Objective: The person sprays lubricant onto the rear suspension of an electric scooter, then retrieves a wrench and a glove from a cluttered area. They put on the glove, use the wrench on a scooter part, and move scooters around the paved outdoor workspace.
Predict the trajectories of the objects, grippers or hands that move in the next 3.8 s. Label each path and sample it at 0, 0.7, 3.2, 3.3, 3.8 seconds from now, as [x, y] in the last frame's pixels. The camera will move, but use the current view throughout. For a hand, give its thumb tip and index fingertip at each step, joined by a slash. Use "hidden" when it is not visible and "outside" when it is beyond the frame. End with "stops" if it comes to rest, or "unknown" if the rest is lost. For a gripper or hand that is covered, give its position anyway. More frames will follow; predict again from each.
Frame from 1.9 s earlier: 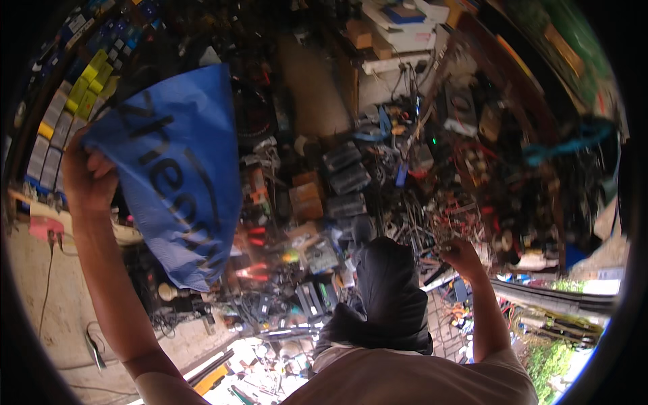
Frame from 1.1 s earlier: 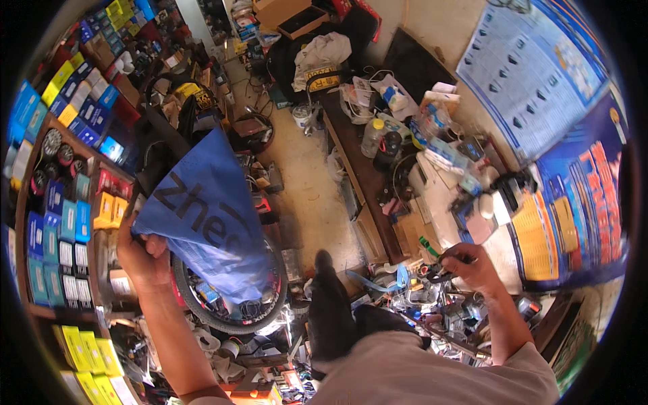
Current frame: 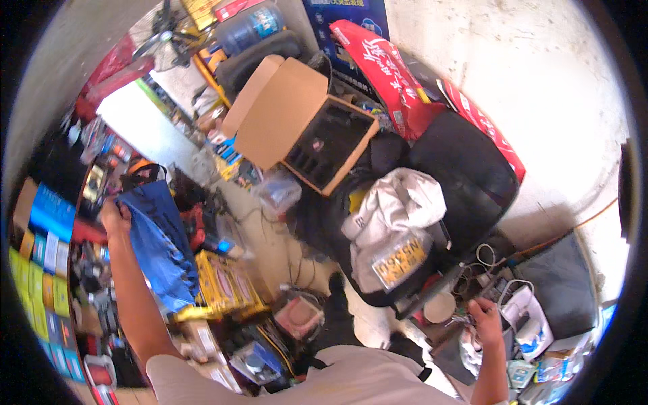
blue tote bag with black lettering: [160, 241] [277, 57] hidden hidden hidden
bunch of keys: [469, 317] [392, 307] hidden hidden hidden
left hand: [113, 194]/[115, 196] [243, 58]/[244, 57] unknown
right hand: [470, 305]/[469, 314] [411, 293]/[401, 304] unknown

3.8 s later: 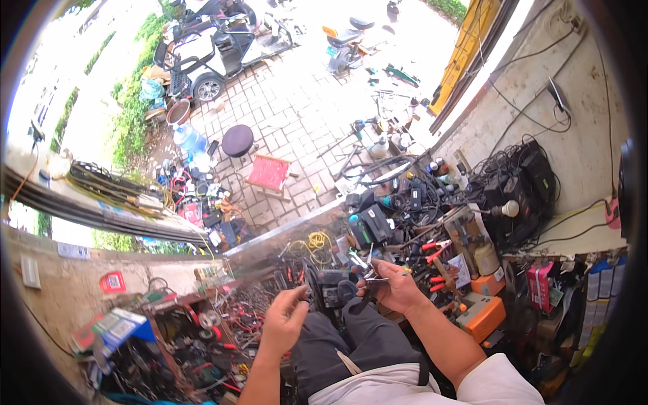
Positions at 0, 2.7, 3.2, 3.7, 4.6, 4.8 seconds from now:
bunch of keys: [369, 272] [279, 157] [359, 149] [351, 85] hidden hidden
white three-wheeled electric scooter with black seats: [223, 56] [223, 56] [223, 56] [223, 56] [223, 56] [238, 50]
left hand: [305, 306]/[305, 291] [218, 362]/[220, 370] [252, 218]/[252, 226] [235, 143]/[234, 147] [218, 52]/[219, 55] [212, 37]/[209, 45]
right hand: [383, 262]/[366, 261] [284, 154]/[286, 156] [358, 144]/[361, 148] [347, 90]/[347, 92] [288, 2]/outside [288, 2]/[293, 1]

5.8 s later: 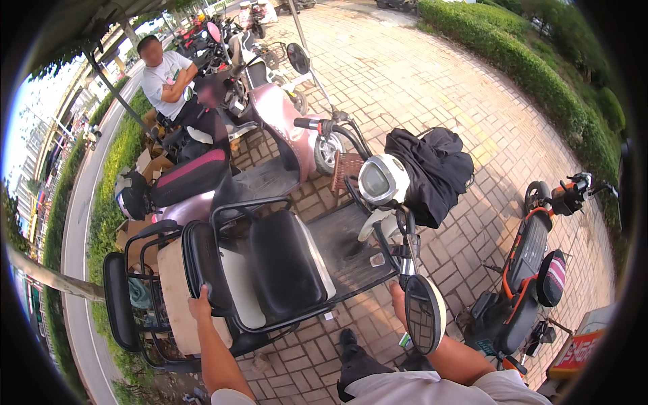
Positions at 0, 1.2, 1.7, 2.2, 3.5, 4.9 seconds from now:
wooden folding stool with brown woven seat: [347, 173] [347, 173] [356, 166] [356, 124] [107, 351] outside
white three-wheeled electric scooter with black seats: [278, 268] [302, 264] stops
left hand: [204, 287]/[195, 297] [219, 279]/[194, 276] unknown
right hand: [402, 281]/[398, 291] [354, 214]/[355, 219] [355, 190]/[362, 194] [352, 143]/[360, 148] [173, 364]/[167, 355] [423, 299]/[437, 292]

